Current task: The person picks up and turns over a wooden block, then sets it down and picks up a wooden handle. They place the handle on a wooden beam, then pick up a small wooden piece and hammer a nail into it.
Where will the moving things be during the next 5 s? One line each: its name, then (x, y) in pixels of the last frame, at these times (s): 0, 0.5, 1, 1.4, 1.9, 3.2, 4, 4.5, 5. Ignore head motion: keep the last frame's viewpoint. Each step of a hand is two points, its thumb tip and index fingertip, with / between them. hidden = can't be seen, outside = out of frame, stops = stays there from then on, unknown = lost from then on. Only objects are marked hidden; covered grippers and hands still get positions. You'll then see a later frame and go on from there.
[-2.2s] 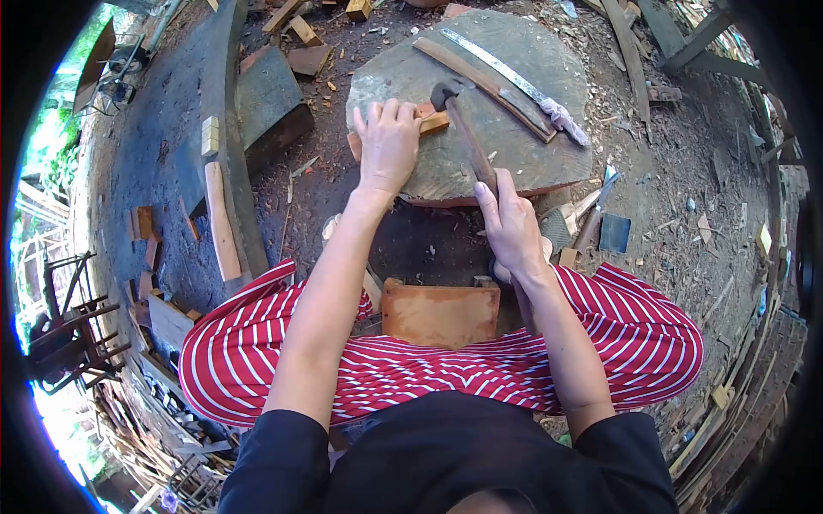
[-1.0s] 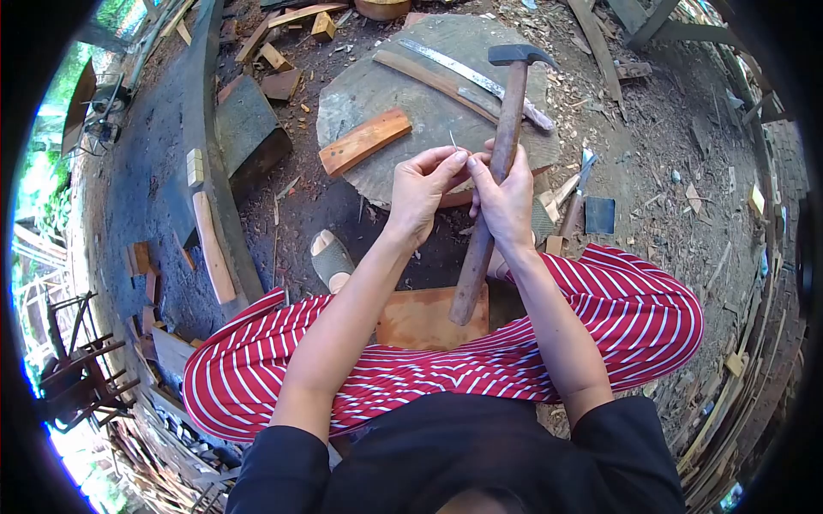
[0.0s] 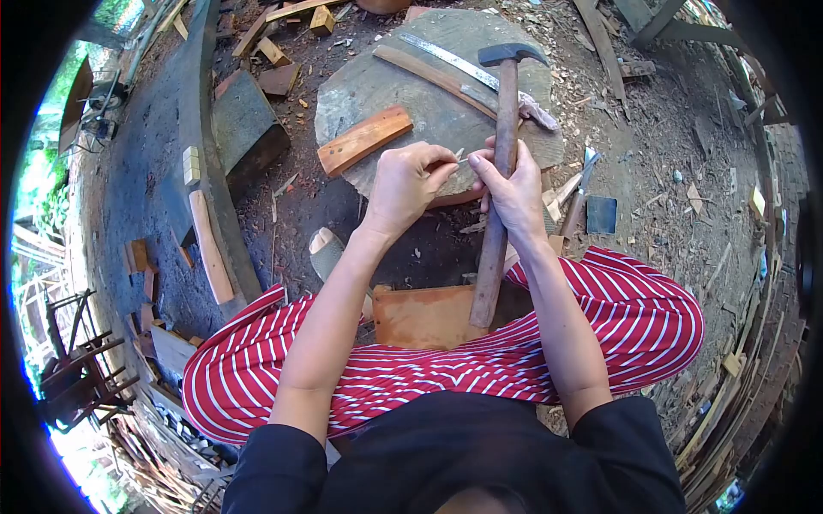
claw hammer with wooden handle: (503, 164) (505, 162) (506, 160) (502, 161) (503, 160) (503, 159) (502, 144) (476, 126) (468, 127)
small metal nail: (463, 159) (462, 161) (463, 163) (457, 166) (462, 164) (461, 165) (457, 153) (433, 138) (423, 133)
left hand: (455, 168)/(453, 160) (412, 118)/(412, 106) (93, 346)/(61, 359) (104, 317)/(79, 317) (107, 319)/(88, 302) (115, 389)/(71, 314) (380, 79)/(388, 72) (420, 149)/(415, 139) (414, 143)/(410, 138)
right hand: (473, 155)/(487, 145) (477, 155)/(490, 143) (479, 158)/(491, 146) (475, 161)/(485, 148) (475, 159)/(490, 146) (476, 160)/(489, 148) (473, 147)/(484, 135) (445, 128)/(457, 115) (439, 125)/(449, 115)

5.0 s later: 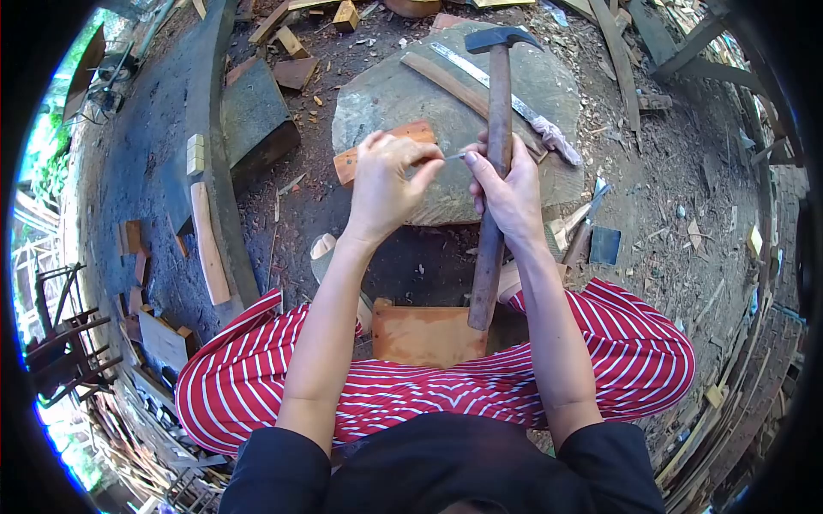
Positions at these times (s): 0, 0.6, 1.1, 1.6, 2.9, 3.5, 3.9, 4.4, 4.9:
claw hammer with wooden handle: (499, 157) (477, 201) (477, 193) (482, 185) hidden (478, 197) stops
small metal nail: (453, 157) (431, 143) (416, 133) (417, 134) (410, 133) stops
left hand: (441, 165)/(437, 160) (405, 141)/(402, 140) (405, 139)/(402, 135) (405, 141)/(402, 138) (400, 140)/(398, 136) (397, 136)/(390, 133) (400, 138)/(396, 132) (393, 139)/(393, 133) (395, 142)/(390, 138)
right hand: (471, 151)/(481, 141) (464, 205)/(474, 178) (467, 202)/(474, 164) (472, 198)/(485, 153) unknown

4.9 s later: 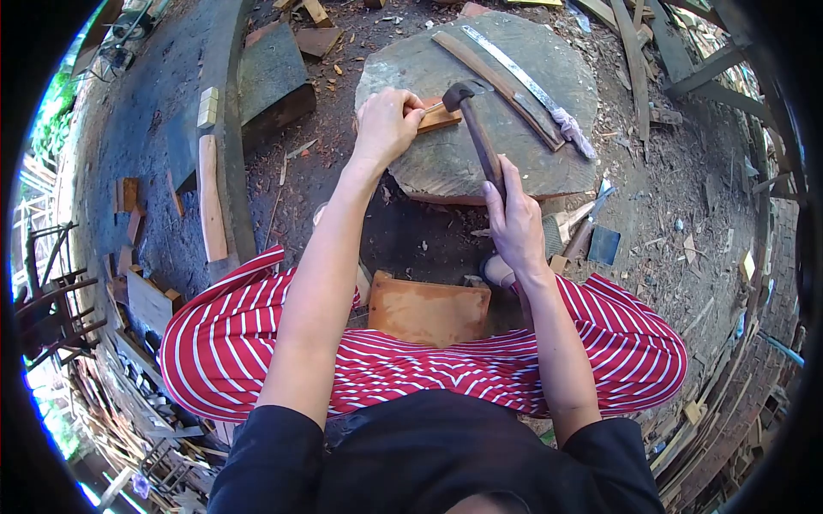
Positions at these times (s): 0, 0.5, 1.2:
right hand: (488, 185)/(499, 156) (488, 177)/(500, 150) (540, 422)/(525, 412)

